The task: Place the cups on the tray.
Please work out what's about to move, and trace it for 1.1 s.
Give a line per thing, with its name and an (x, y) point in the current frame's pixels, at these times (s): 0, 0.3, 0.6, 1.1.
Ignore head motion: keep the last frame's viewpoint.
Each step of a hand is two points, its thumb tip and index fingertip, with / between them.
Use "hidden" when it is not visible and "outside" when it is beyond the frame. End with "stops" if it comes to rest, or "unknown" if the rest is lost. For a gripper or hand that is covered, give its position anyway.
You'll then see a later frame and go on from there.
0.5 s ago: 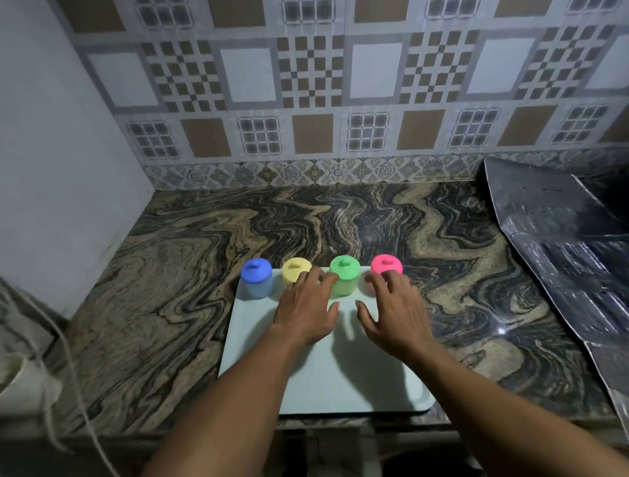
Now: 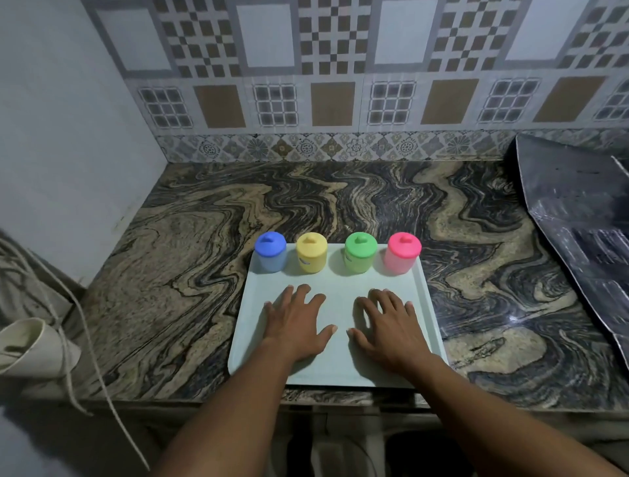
pale rectangular tray: (336, 315) (333, 285) (327, 248) (319, 209)
blue lidded cup: (270, 251) (270, 229) (270, 199) (270, 167)
yellow lidded cup: (312, 252) (308, 230) (305, 201) (301, 169)
green lidded cup: (360, 252) (353, 229) (345, 200) (336, 169)
pink lidded cup: (402, 252) (392, 229) (379, 197) (365, 166)
left hand: (334, 325)/(322, 293) (329, 297)/(319, 268) (320, 263)/(314, 236) (312, 222)/(310, 200)
right hand: (351, 329)/(361, 302) (345, 297)/(353, 271) (338, 259)/(345, 237) (330, 220)/(337, 202)

